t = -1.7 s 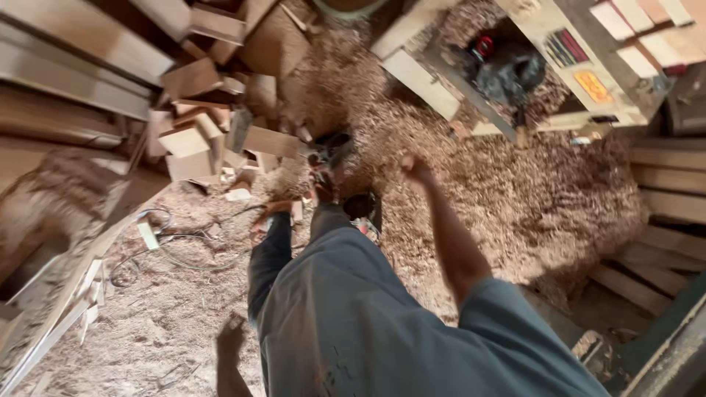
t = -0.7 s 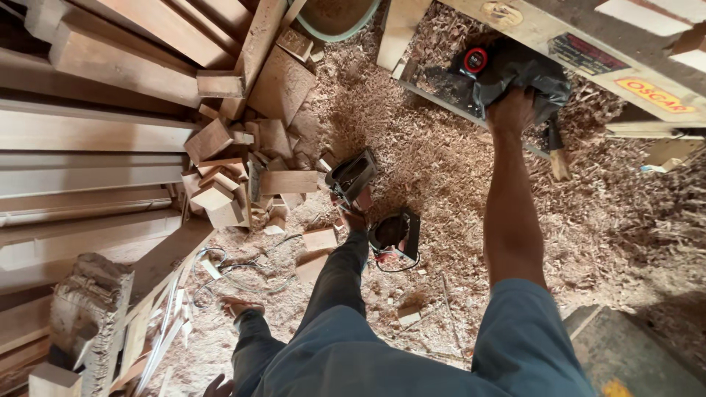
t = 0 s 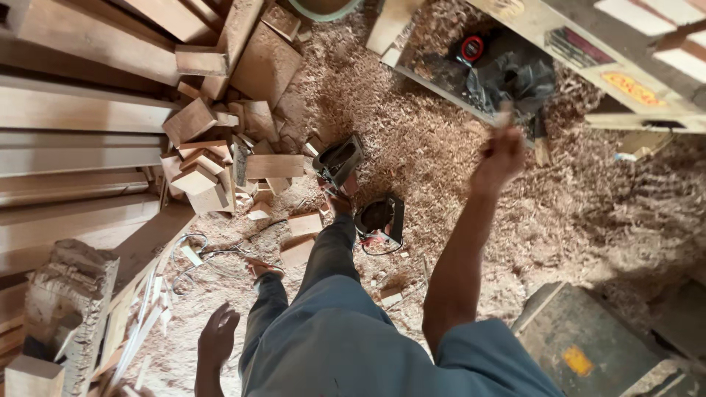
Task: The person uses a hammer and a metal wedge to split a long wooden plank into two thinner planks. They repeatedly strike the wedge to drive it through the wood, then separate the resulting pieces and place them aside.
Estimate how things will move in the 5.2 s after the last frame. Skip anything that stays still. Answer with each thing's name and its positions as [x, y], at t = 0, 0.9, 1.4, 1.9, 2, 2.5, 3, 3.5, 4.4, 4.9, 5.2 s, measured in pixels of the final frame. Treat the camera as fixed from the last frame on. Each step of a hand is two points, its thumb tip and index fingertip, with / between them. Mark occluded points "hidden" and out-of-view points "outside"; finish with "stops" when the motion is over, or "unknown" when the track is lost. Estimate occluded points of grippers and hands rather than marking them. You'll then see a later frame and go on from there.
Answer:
hatchet-style hammer with dark head and wooden handle: hidden [68, 328] [68, 328] [89, 303] [88, 300] [40, 297] [64, 368] outside outside outside outside
small pale wedge: [505, 114] [111, 363] outside outside outside outside outside outside outside outside outside
left hand: [238, 310]/[228, 299] [111, 389]/[118, 374] outside outside outside outside outside outside outside outside outside
right hand: [511, 127]/[500, 122] [96, 353]/[110, 339] outside [102, 312]/[72, 292] [99, 312]/[81, 288] [35, 306]/[29, 284] [81, 375]/[91, 368] outside outside outside outside

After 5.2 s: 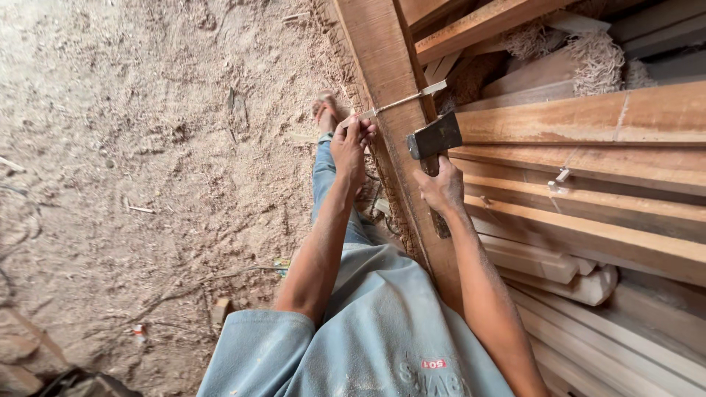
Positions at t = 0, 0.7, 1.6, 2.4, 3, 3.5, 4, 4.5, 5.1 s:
long wooden plank with a tie around its middle: [397, 107] [397, 107] [397, 107] [397, 107] [397, 107] [406, 98] [398, 165] [440, 371] [461, 312]
hatchet-style hammer with dark head and wooden handle: [432, 154] [430, 155] [426, 156] [334, 95] [449, 111] [482, 301] [473, 342] [488, 359] [493, 364]
small pale wedge: [435, 88] [435, 88] [435, 88] [435, 88] [438, 91] [441, 93] [441, 155] hidden hidden
small pale wedge: [362, 117] [352, 122] [365, 114] [369, 111] [372, 109] [369, 107] [359, 149] hidden hidden
left hand: [352, 108]/[360, 107] [339, 113]/[344, 109] [369, 108]/[369, 118] [425, 153]/[380, 149] [426, 157]/[375, 146] [436, 186]/[377, 158] [439, 303]/[428, 285] outside [456, 371]/[482, 320]
right hand: [410, 165]/[422, 165] [411, 165]/[423, 167] [411, 163]/[421, 166] [340, 81]/[350, 84] [449, 134]/[459, 136] [458, 300]/[475, 288] [450, 338]/[455, 320] [461, 344]/[461, 338] [464, 344]/[462, 332]

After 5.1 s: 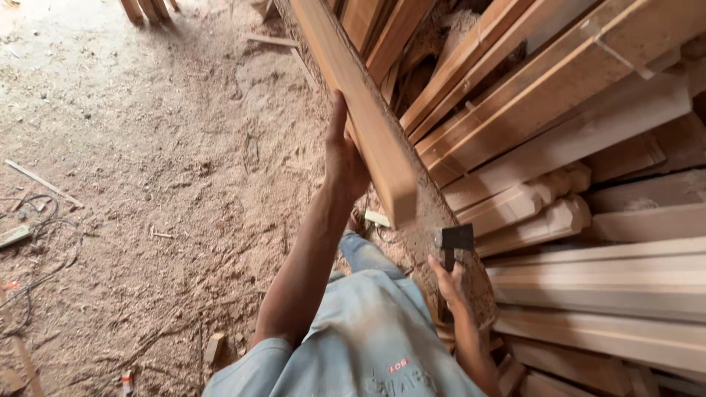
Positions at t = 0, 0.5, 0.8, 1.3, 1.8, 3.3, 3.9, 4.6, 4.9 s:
long wooden plank with a tie around its middle: [347, 83] [329, 37] [324, 21] [323, 25] [325, 31] [330, 37] [330, 34] [327, 31] [328, 38]
hatchet-style hammer with dark head and wooden handle: [451, 251] [470, 155] outside outside outside [422, 127] [397, 71] [388, 9] [353, 22]
small pale wedge: hidden hidden [320, 24] [324, 34] [328, 37] [313, 62] [334, 44] [330, 43] [331, 50]
left hand: [340, 105]/[379, 115] [410, 173]/[412, 172] [408, 166]/[395, 167] [407, 170]/[389, 169] [412, 175]/[395, 173] [373, 125]/[364, 136] [384, 122]/[358, 115] [381, 118]/[356, 115] [380, 129]/[349, 116]
right hand: [428, 253]/[429, 254] [448, 163]/[462, 172] outside [358, 1]/outside [345, 11]/outside [402, 134]/[406, 136] [386, 88]/[395, 92] [352, 15]/[355, 5] [354, 45]/[355, 19]

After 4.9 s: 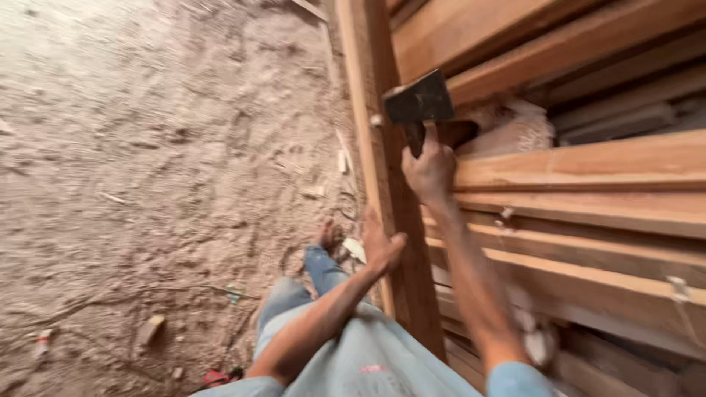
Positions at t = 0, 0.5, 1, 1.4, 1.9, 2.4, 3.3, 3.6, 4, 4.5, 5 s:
long wooden plank with a tie around its middle: [381, 127] [373, 117] [351, 121] [340, 193] [357, 307] [387, 379] [269, 159] [278, 188] [282, 186] [353, 324] [372, 258]
hatchet-style hammer with dark head and wooden handle: [417, 118] [420, 178] [408, 327] [382, 339] [426, 345] [432, 359] [429, 351] [431, 345] [432, 344] [432, 359] [427, 363]
small pale wedge: [376, 120] [371, 114] [354, 133] [333, 157] hidden hidden [252, 139] [252, 176] hidden hidden hidden
left hand: [400, 234]/[370, 201] [404, 219]/[364, 190] [372, 249]/[371, 226] [347, 345]/[357, 323] outside/[338, 358] outside [233, 351]/[226, 332] [262, 383]/[228, 343] [242, 363]/[268, 340] outside/[386, 396] [364, 356]/[384, 318]
right hand: [408, 146]/[421, 116] [403, 207]/[413, 190] [394, 339]/[379, 331] [377, 351]/[358, 343] [399, 352]/[408, 339] [407, 357]/[412, 354] [408, 350]/[417, 351] [407, 345]/[427, 347] [406, 343]/[428, 344] [411, 372]/[430, 362] [406, 375]/[421, 369]

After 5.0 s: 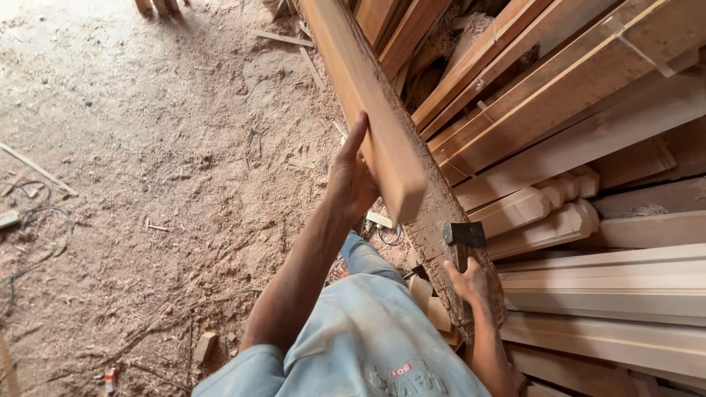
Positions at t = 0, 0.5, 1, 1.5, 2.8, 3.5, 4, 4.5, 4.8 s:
long wooden plank with a tie around its middle: [351, 72] [353, 61] [335, 51] stops
hatchet-style hammer with dark head and wooden handle: [462, 247] [488, 272] [448, 173] [400, 124] [372, 59] [397, 114] [351, 34] [342, 134] [296, 155]
left hand: [361, 126]/[383, 139] [403, 198]/[398, 208] [351, 115]/[355, 119] [342, 28]/[328, 11] [344, 24]/[349, 9] [340, 28]/[344, 21] [343, 20]/[345, 8] [346, 27]/[354, 15] [343, 35]/[348, 34]
right hand: [444, 260]/[461, 262] [467, 279]/[476, 290] [430, 175]/[441, 180] [403, 132]/[406, 127] [354, 52]/[367, 60] [378, 104]/[380, 111] [353, 48]/[358, 50] [320, 123]/[328, 133] [290, 138]/[289, 145]

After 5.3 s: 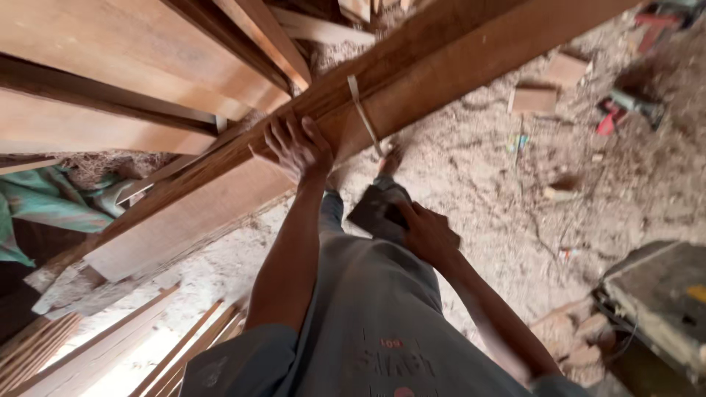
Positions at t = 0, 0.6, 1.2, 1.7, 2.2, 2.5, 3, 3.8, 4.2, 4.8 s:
hatchet-style hammer with dark head and wooden handle: [392, 218] [420, 211] [372, 217] [413, 196] [414, 175] [406, 211] [398, 191] [416, 126] [398, 129] [396, 115]
left hand: [301, 114]/[285, 106] [310, 116]/[300, 99] [308, 118]/[298, 102] [310, 115]/[299, 101] [311, 115]/[300, 101] [310, 116]/[299, 103] [310, 114]/[299, 100] [306, 110]/[288, 98] [308, 112]/[291, 99] [311, 113]/[297, 102]
right hand: [401, 226]/[396, 211] [406, 221]/[406, 202] [374, 223]/[371, 206] [399, 194]/[420, 189] [394, 178]/[399, 183] [392, 187]/[394, 200] [385, 172]/[384, 183] [404, 136]/[414, 112] [409, 142]/[413, 130] [399, 129]/[408, 111]

